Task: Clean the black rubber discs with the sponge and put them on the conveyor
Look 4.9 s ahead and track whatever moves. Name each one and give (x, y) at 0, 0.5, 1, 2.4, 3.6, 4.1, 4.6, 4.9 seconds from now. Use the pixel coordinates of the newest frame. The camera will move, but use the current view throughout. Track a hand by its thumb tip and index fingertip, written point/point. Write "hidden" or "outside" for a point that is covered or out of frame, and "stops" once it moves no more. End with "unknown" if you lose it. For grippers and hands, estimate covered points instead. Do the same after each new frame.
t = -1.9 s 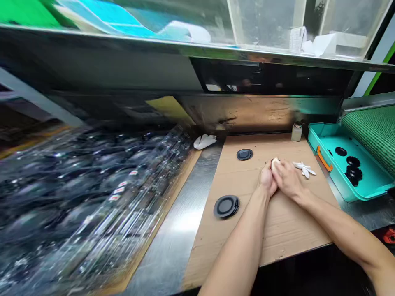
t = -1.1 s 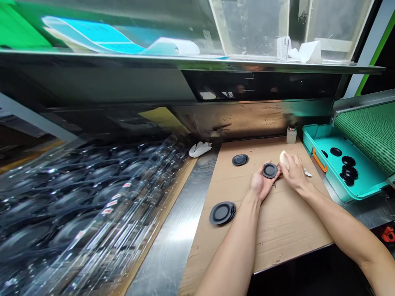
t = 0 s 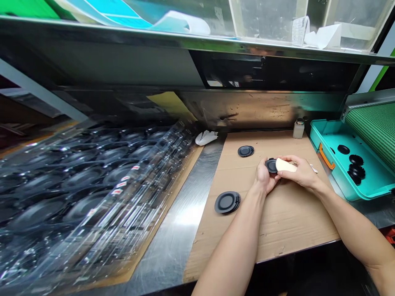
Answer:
cream half-round sponge: (285, 165) (273, 163) (289, 161) (291, 187) (291, 187) (284, 159) (286, 157) (291, 160)
black rubber disc: (272, 166) (276, 167) (281, 168) (282, 175) (265, 164) (278, 164) (278, 165) (279, 161)
left hand: (268, 157)/(278, 158) (274, 159)/(282, 162) (270, 154)/(282, 165) (281, 159)/(288, 175) (262, 159)/(273, 156) (270, 156)/(280, 154) (274, 157)/(281, 157) (290, 163)/(275, 145)
right hand: (280, 172)/(280, 160) (276, 170)/(271, 159) (284, 165)/(283, 157) (286, 168)/(287, 172) (295, 180)/(289, 170) (283, 165)/(284, 158) (282, 164)/(283, 156) (288, 166)/(289, 160)

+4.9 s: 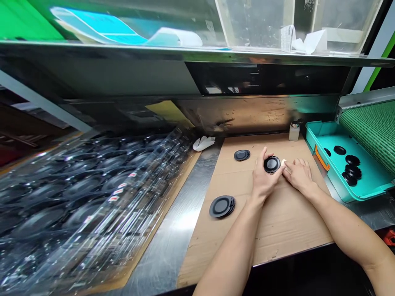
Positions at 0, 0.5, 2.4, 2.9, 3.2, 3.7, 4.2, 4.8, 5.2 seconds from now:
cream half-round sponge: (284, 163) (286, 166) hidden hidden hidden (287, 160) (276, 158) (273, 166) (284, 165)
black rubber disc: (272, 164) (273, 169) (240, 158) stops
black rubber disc: hidden hidden hidden hidden hidden (267, 163) (272, 166) (277, 164) (274, 166)
left hand: (284, 166)/(269, 148) (282, 166)/(280, 163) (351, 167)/(347, 162) unknown

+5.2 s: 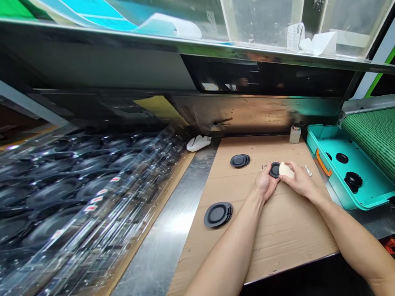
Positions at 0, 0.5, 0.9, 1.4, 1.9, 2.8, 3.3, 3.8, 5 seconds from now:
cream half-round sponge: (286, 170) (284, 167) (281, 170) (280, 168) (289, 193) stops
black rubber disc: (275, 170) (280, 173) (277, 176) (276, 172) (258, 169) (278, 182) stops
left hand: (271, 162)/(278, 162) (276, 163)/(281, 166) (276, 165)/(282, 168) (271, 165)/(278, 166) (249, 161)/(259, 159) (276, 166)/(286, 176) (276, 165)/(285, 179) (281, 166)/(286, 184) (276, 167)/(286, 181)
right hand: (282, 174)/(283, 164) (284, 169)/(283, 166) (282, 168)/(284, 168) (280, 170)/(281, 167) (290, 166)/(293, 169) (282, 174)/(281, 176) (282, 175)/(282, 179) (285, 176)/(285, 181) (289, 179)/(289, 185)

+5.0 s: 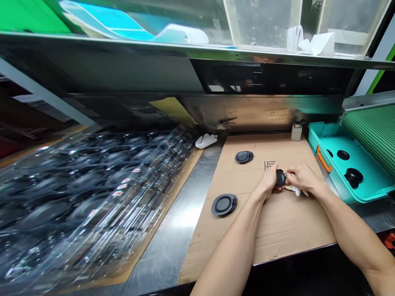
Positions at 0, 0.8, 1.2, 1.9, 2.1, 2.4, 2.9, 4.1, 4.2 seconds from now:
cream half-round sponge: (289, 187) (274, 165) (272, 172) (275, 169) (277, 170) (281, 171) (285, 166) stops
black rubber disc: (280, 178) (275, 171) (273, 168) (270, 167) (270, 167) (265, 165) (273, 156) (274, 173) (274, 172)
left hand: (277, 162)/(286, 175) (267, 158)/(277, 155) (269, 160)/(273, 154) (267, 158)/(270, 154) (268, 158)/(271, 155) (260, 155)/(265, 155) (276, 158)/(266, 147) (281, 180)/(277, 164) (275, 176)/(274, 159)
right hand: (289, 173)/(289, 179) (274, 172)/(275, 166) (275, 175)/(274, 169) (277, 175)/(273, 171) (278, 179)/(273, 177) (283, 176)/(282, 174) (285, 171)/(285, 168) stops

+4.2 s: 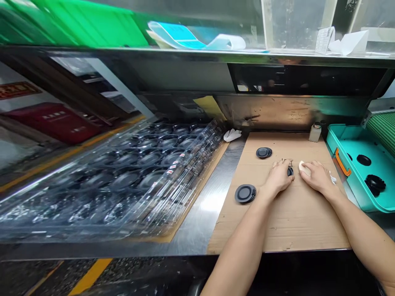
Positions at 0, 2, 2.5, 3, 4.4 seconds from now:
cream half-round sponge: (303, 167) (310, 173) stops
small stack of black rubber discs: (264, 153) (302, 270) (294, 284) (287, 272) outside
left hand: (291, 175)/(291, 158) (306, 273)/(304, 252) (302, 295)/(299, 265) (290, 264)/(289, 256) outside/(262, 278)
right hand: (302, 170)/(302, 166) outside outside outside unknown

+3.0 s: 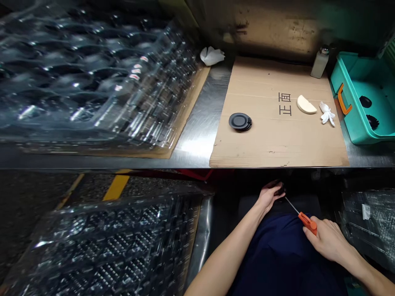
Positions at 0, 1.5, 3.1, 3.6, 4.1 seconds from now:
small stack of black rubber discs: (279, 189) (257, 196) outside hidden hidden
orange air blow gun: (308, 223) hidden hidden hidden (363, 180)
left hand: (282, 185)/(280, 181) (260, 208)/(261, 184) (37, 86)/(7, 64) (95, 99)/(80, 82) unknown

